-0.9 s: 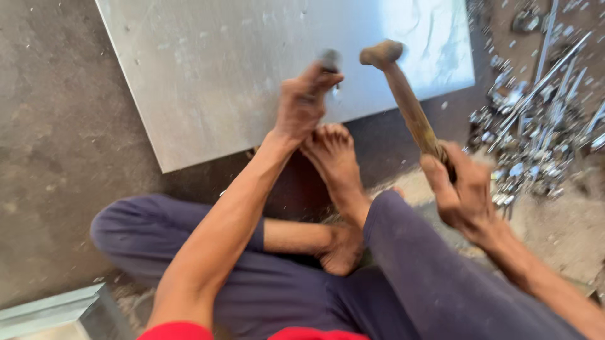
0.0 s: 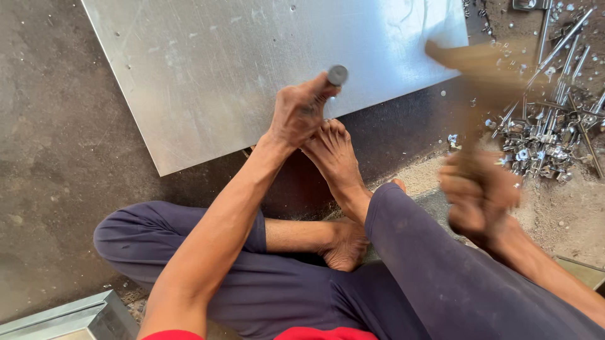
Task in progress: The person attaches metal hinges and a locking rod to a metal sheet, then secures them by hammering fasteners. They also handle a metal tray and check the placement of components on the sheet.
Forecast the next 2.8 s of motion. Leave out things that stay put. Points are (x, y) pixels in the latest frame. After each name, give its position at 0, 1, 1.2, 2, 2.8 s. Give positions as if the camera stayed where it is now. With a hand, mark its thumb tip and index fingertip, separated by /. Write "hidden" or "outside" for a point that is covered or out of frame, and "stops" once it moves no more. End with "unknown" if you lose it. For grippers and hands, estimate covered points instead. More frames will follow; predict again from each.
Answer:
wooden-handled hammer: (473, 109) (317, 91) (312, 94) (322, 85) (385, 37)
steel punch: (324, 91) (180, 65) (225, 44) (265, 70) (268, 44)
left hand: (331, 93)/(333, 81) (194, 65)/(192, 56) (237, 43)/(234, 35) (271, 65)/(267, 52) (277, 44)/(277, 37)
right hand: (446, 171)/(438, 162) (341, 138)/(345, 114) (335, 135)/(341, 114) (352, 137)/(356, 119) (392, 111)/(382, 89)

